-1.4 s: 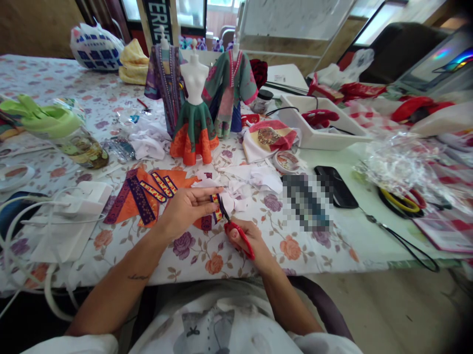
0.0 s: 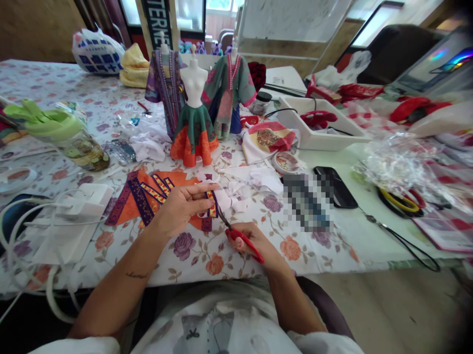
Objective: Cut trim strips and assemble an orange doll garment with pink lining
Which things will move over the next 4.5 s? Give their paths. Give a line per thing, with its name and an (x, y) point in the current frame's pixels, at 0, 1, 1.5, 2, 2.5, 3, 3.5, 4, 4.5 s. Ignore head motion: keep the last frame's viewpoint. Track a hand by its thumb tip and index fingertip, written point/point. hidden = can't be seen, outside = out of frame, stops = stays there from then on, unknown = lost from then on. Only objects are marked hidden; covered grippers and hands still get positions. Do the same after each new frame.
red-handled scissors: (236, 235) (250, 226) (246, 231) (242, 213) (279, 171) (268, 165) (246, 208) (238, 212) (239, 207)
purple and yellow trim strip with white backing: (212, 205) (215, 208) (191, 179) (220, 206) (187, 153) (212, 193) (214, 186) (214, 187) (222, 193)
left hand: (218, 203)/(218, 185) (219, 205)/(220, 189) (192, 176)/(187, 162) (225, 205)/(222, 196) (177, 143)/(165, 125) (218, 180)/(216, 172) (216, 183)/(215, 167) (217, 181)/(216, 168) (229, 191)/(224, 172)
right hand: (234, 240)/(240, 247) (254, 229)/(245, 239) (236, 230)/(238, 243) (221, 225)/(232, 204) (261, 190)/(272, 180) (260, 168)/(266, 166) (247, 207)/(238, 225) (234, 209)/(233, 228) (235, 200)/(234, 223)

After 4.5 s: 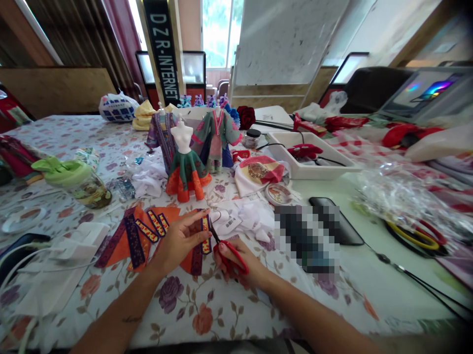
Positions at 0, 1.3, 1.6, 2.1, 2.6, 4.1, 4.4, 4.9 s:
purple and yellow trim strip with white backing: (207, 233) (211, 241) (212, 240) (212, 241) (212, 241) (208, 236) stops
right hand: (218, 242)/(220, 266) (220, 249)/(222, 266) (219, 250)/(222, 266) (220, 251)/(226, 266) (222, 251)/(226, 268) (220, 252)/(226, 266) stops

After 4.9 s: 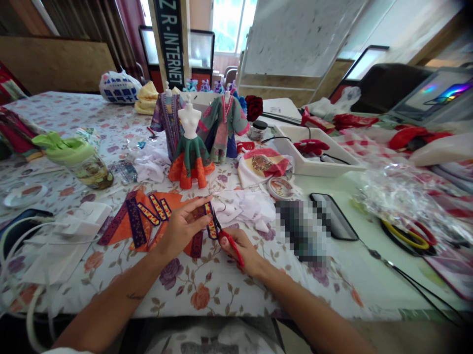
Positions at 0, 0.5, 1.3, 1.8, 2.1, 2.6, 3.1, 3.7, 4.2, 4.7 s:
left hand: (212, 217)/(211, 197) (212, 217)/(211, 197) (213, 217)/(212, 197) (210, 213)/(214, 202) (208, 214)/(212, 208) (203, 217)/(212, 208) (208, 216)/(210, 197) (208, 225)/(213, 199) stops
right hand: (221, 238)/(228, 249) (221, 239)/(227, 249) (222, 236)/(229, 249) (216, 239)/(229, 250) (213, 246)/(229, 253) (213, 250)/(230, 257) (213, 241)/(229, 249) (218, 240)/(229, 253) stops

